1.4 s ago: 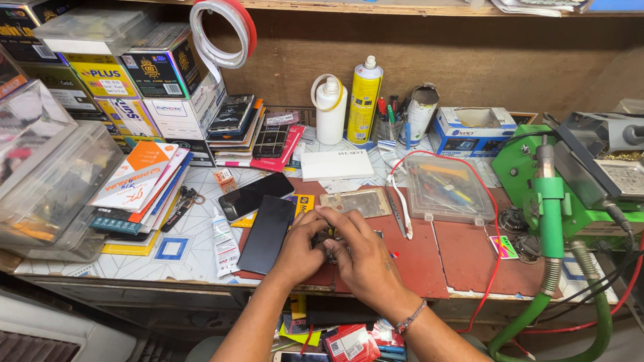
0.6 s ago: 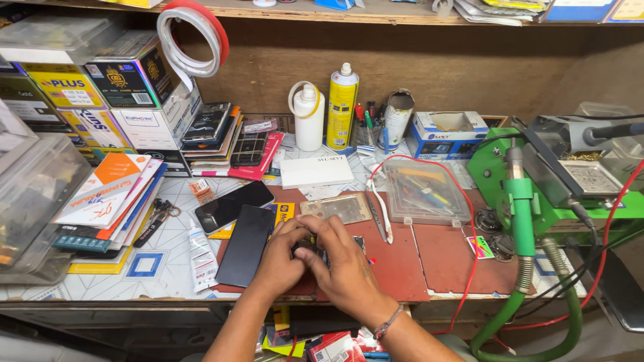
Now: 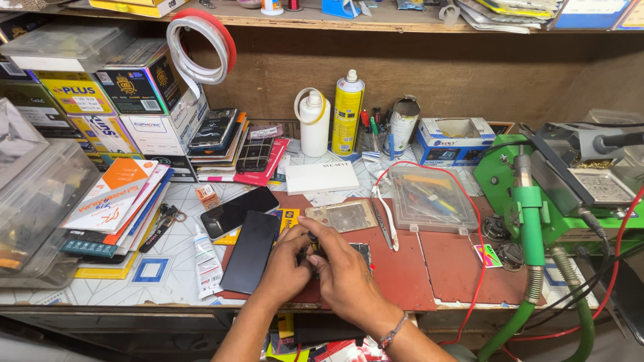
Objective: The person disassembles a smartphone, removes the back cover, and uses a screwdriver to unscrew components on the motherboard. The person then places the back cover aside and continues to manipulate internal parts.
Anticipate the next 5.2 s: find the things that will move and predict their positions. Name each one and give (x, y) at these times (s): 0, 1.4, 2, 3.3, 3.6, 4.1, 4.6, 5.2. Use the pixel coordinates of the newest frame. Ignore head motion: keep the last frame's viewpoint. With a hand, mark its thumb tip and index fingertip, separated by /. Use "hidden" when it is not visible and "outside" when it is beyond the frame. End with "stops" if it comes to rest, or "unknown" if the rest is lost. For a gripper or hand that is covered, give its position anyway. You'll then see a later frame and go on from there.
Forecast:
blue smartphone: (250, 252) (250, 252) (250, 252) (250, 252) (242, 252) (244, 232) (235, 256) (235, 256)
yellow and black screwdriver: (313, 247) (322, 241) (319, 238) (343, 234) (342, 240) (342, 239) stops
left hand: (309, 259)/(312, 250) (310, 258)/(316, 245) (307, 258)/(314, 247) (286, 245)/(290, 230) (287, 250)/(261, 217) (237, 229)/(228, 212) (306, 248)/(302, 223) (319, 278)/(320, 236)
right hand: (312, 258)/(303, 218) (312, 251)/(313, 217) (312, 248)/(308, 213) (331, 236)/(345, 199) (331, 239)/(343, 206) stops

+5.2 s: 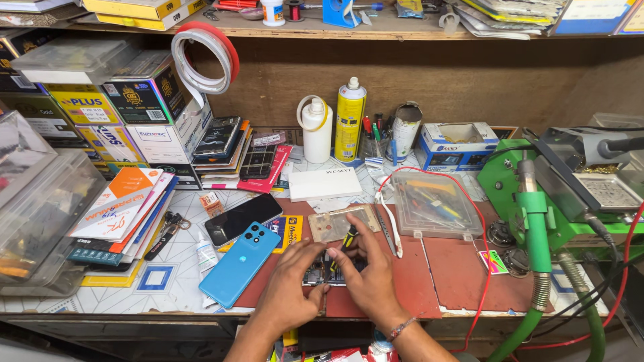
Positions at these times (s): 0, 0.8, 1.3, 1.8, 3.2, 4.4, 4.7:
yellow and black screwdriver: (346, 243) (340, 247) (328, 257) (324, 257) (329, 251) (339, 228) (331, 226)
left hand: (323, 288)/(324, 245) (324, 290)/(328, 254) (324, 289)/(323, 250) (325, 289)/(324, 257) (303, 275)/(310, 258) stops
right hand: (331, 252)/(349, 214) (327, 256)/(341, 219) (318, 268)/(319, 230) (317, 269)/(316, 232) (329, 263)/(322, 224) (340, 237)/(339, 198) (335, 232)/(331, 195)

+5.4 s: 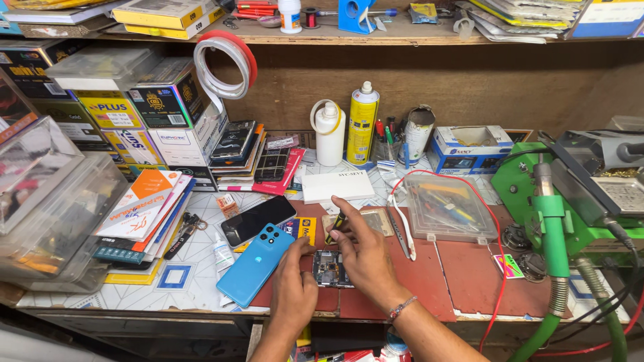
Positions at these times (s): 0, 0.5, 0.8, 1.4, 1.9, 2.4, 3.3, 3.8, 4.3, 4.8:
yellow and black screwdriver: (336, 225) (331, 233) (328, 235) (318, 244) (319, 239) stops
left hand: (304, 275)/(304, 240) (300, 275)/(307, 243) (302, 275)/(310, 244) (305, 277)/(315, 253) (311, 273)/(317, 251) (316, 271)/(317, 249) (325, 277)/(318, 253) stops
right hand: (334, 234)/(334, 196) (330, 242)/(326, 207) (328, 243)/(322, 209) (323, 248)/(309, 220) (313, 246)/(308, 218) (321, 247)/(305, 216) (318, 250)/(313, 216) (320, 245)/(311, 213) (320, 252)/(311, 218) (312, 249)/(309, 211)

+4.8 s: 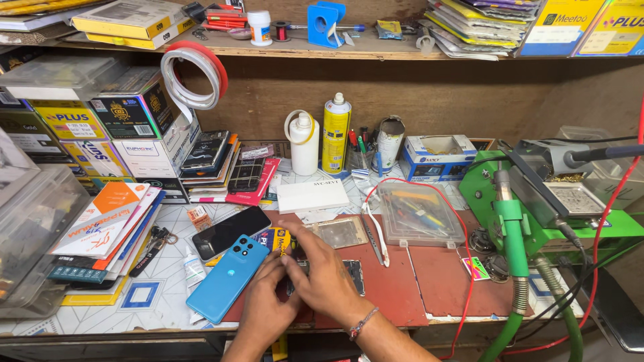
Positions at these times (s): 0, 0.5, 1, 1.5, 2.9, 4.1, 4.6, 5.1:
yellow and black screwdriver: (291, 247) (287, 250) (291, 246) (296, 249) (289, 251) (305, 256) (301, 258) (285, 267)
left hand: (302, 287)/(294, 262) (302, 286)/(294, 262) (302, 286)/(296, 265) (301, 287)/(294, 271) (302, 287)/(292, 262) (276, 295)/(292, 267) (276, 289)/(293, 265) (278, 288)/(287, 264)
right hand: (285, 258)/(282, 220) (288, 262)/(273, 227) (292, 252)/(282, 219) (290, 256)/(287, 224) (282, 260)/(280, 229) (298, 265)/(302, 225) (292, 274)/(293, 233) (287, 279)/(277, 245)

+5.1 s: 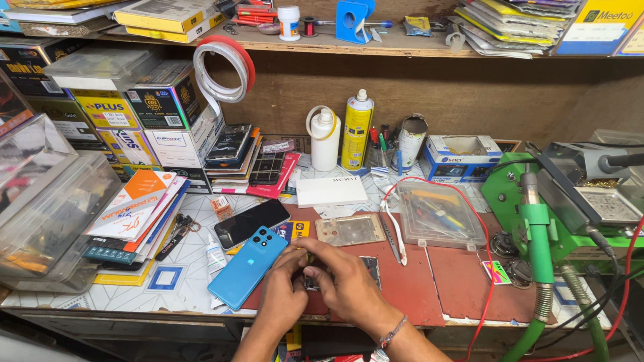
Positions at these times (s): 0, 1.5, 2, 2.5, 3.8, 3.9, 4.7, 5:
yellow and black screwdriver: (307, 258) (309, 257) (333, 232) (325, 239) (308, 239) (313, 240) (329, 227) (324, 229)
right hand: (308, 270)/(299, 237) (301, 266)/(298, 233) (324, 242)/(332, 203) (322, 248)/(322, 212) (305, 246)/(298, 215) (305, 247)/(304, 214) (327, 234)/(328, 201) (324, 236)/(321, 204)

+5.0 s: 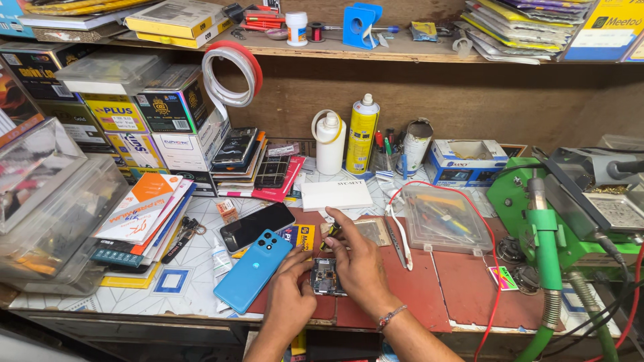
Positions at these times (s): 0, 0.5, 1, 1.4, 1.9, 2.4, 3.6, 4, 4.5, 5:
yellow and black screwdriver: (331, 233) (329, 233) (321, 235) (313, 232) (312, 233) (318, 228) (320, 230) (323, 231) (315, 234) (323, 229)
right hand: (330, 241)/(328, 208) (327, 241)/(324, 208) (313, 239)/(311, 212) (308, 238)/(304, 209) (311, 238)/(303, 207) (314, 235)/(312, 203) (314, 234)/(313, 201) (313, 236)/(316, 205) (312, 240)/(307, 207) (320, 240)/(318, 204)

